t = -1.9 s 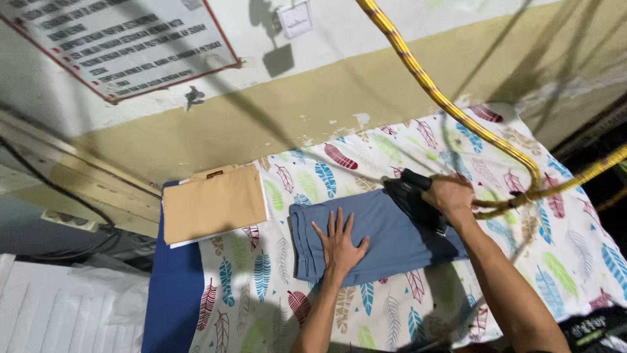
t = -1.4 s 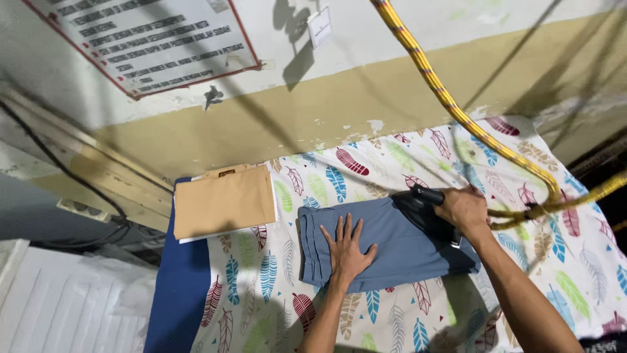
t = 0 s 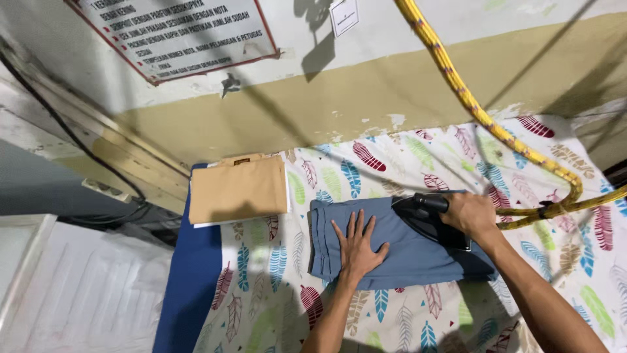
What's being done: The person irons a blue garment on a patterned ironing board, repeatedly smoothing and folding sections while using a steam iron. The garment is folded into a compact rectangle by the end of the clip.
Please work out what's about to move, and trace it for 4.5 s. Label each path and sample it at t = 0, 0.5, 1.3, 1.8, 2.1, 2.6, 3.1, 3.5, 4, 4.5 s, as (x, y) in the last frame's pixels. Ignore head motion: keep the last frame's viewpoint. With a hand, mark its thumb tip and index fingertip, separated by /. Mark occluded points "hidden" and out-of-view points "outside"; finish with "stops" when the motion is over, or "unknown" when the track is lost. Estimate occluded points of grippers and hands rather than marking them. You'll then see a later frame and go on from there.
black steam iron: (429, 221) (425, 216) (444, 216) (462, 219) (462, 216) (460, 228) (459, 231) (463, 225) (460, 230) (461, 232)
left hand: (387, 246)/(372, 218) (384, 241)/(370, 215) (379, 236)/(368, 216) stops
right hand: (441, 213)/(446, 202) (435, 209)/(444, 203) (456, 206)/(464, 199) (474, 217)/(470, 196) (474, 209)/(483, 203) (478, 225)/(476, 209) (475, 221)/(477, 204) (477, 220)/(479, 209) (476, 223)/(477, 213) (475, 225)/(477, 216)

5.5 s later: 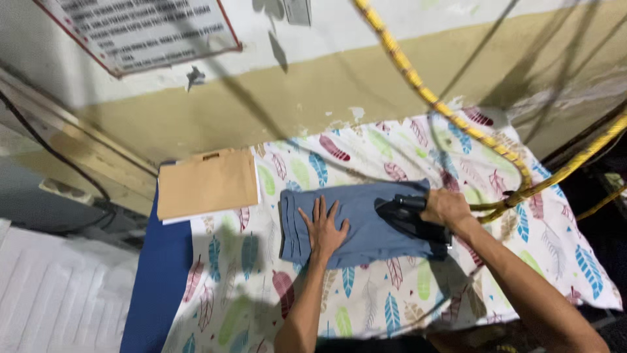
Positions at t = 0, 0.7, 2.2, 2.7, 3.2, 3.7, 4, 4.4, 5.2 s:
black steam iron: (411, 218) (414, 220) (444, 213) (437, 212) (425, 212) (404, 193) (385, 203) (375, 200) (428, 238)
left hand: (347, 220)/(337, 200) (348, 221)/(339, 202) (349, 221)/(338, 201) (349, 222)/(332, 199) (340, 211)/(331, 198) (322, 211)/(315, 197) (317, 209)/(305, 193) stops
right hand: (427, 212)/(433, 204) (421, 219)/(418, 201) (454, 206)/(459, 194) (446, 208)/(450, 192) (429, 207)/(433, 195) (406, 189)/(412, 177) (391, 195)/(394, 181) (383, 190)/(391, 181) (432, 230)/(433, 221)

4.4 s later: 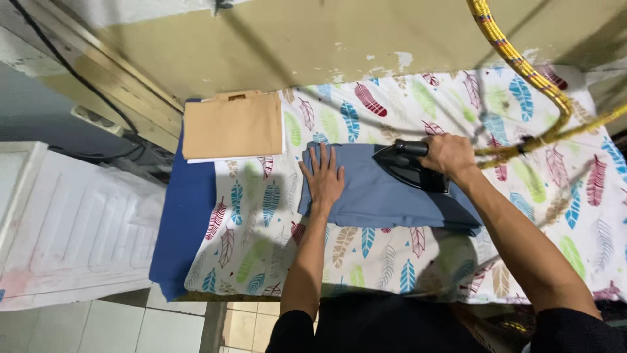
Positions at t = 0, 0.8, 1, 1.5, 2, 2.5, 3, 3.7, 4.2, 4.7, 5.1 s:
black steam iron: (410, 166) (458, 212) (471, 222) (519, 206) (540, 194) stops
left hand: (341, 168)/(331, 149) (344, 167)/(335, 147) (345, 168)/(336, 147) (344, 170)/(338, 149) (344, 160)/(306, 138) (340, 150)/(313, 141) (333, 150)/(311, 137) (378, 207)/(379, 185) (377, 205)/(377, 182) (380, 179)/(374, 155) (354, 157)/(343, 137)
right hand: (419, 157)/(430, 148) (468, 206)/(469, 197) (488, 220)/(487, 210) (530, 195)/(542, 194) (483, 184)/(490, 164) (464, 152)/(477, 155) (462, 150)/(476, 145) (434, 212)/(445, 187) (437, 209)/(452, 185) (438, 187)/(449, 168) (442, 155)/(445, 138)

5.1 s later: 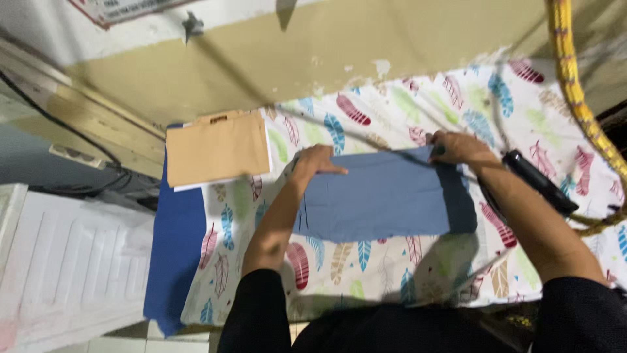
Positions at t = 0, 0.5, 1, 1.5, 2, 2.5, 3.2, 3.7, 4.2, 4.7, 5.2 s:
blue-grey folded garment: (384, 194) (384, 194) (398, 110) (389, 174) (392, 199) (395, 199) (392, 201) (393, 199) (393, 206) stops
left hand: (344, 174)/(330, 154) (335, 180)/(333, 164) (316, 163)/(320, 144) (330, 208)/(338, 196) (336, 253)/(343, 228) (350, 165)/(349, 153) (339, 166)/(339, 166) (337, 167)/(335, 166) (338, 169)/(336, 169) (337, 172)/(335, 171) (385, 187)/(383, 172)
right hand: (431, 162)/(432, 144) (437, 163)/(435, 147) (491, 147)/(484, 131) (454, 219)/(452, 202) (467, 248)/(461, 224) (464, 162)/(454, 150) (454, 146)/(456, 145) (459, 137)/(457, 139) (460, 143)/(460, 135) (462, 151)/(464, 144) (432, 178)/(445, 160)

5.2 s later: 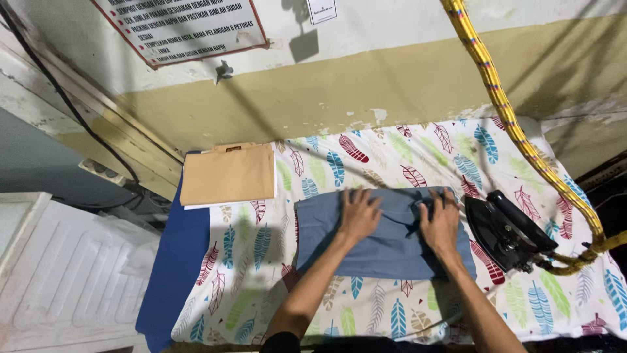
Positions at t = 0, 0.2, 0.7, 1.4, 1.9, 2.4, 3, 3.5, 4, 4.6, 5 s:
blue-grey folded garment: (384, 233) (389, 234) (384, 234) (389, 232) (393, 230) (387, 233) (390, 226) (388, 226) (386, 227) (380, 220) (385, 223)
left hand: (378, 211)/(377, 197) (389, 216)/(390, 196) (429, 201)/(431, 193) (450, 183)/(447, 181) (450, 191)/(456, 184) (457, 198)/(455, 197) (458, 186)/(460, 185) (430, 218)/(438, 214) (421, 197)/(426, 191) (400, 210)/(408, 198) (347, 192)/(346, 180)
right hand: (421, 205)/(433, 190) (424, 218)/(440, 200) (447, 242)/(462, 230) (473, 263)/(478, 261) (474, 268)/(477, 261) (473, 267)/(476, 261) (474, 266)/(478, 259) (471, 264)/(475, 256) (469, 264)/(477, 254) (461, 244)/(467, 236) (432, 186)/(431, 173)

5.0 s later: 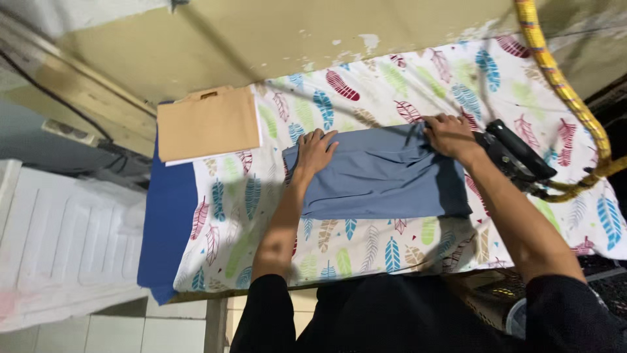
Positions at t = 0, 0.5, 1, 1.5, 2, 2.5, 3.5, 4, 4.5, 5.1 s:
black steam iron: (514, 157) (514, 157) (493, 155) (496, 152) (443, 166) (439, 171) (437, 171) (453, 141) (473, 142) (495, 141)
left hand: (336, 144)/(333, 131) (334, 145)/(333, 129) (418, 170)/(422, 150) (389, 171)/(388, 150) (390, 172)/(384, 150) (390, 173)/(384, 151) (387, 172)/(384, 153) (387, 173)/(384, 152) (384, 171)/(382, 151) (366, 159)/(364, 148)
right hand: (425, 129)/(424, 115) (443, 135)/(445, 124) (496, 150)/(505, 133) (506, 142)/(514, 124) (451, 153)/(461, 140) (447, 161)/(454, 146) (450, 161)/(455, 149) (464, 129)/(476, 118) (481, 129)/(491, 120) (441, 149)/(444, 133)

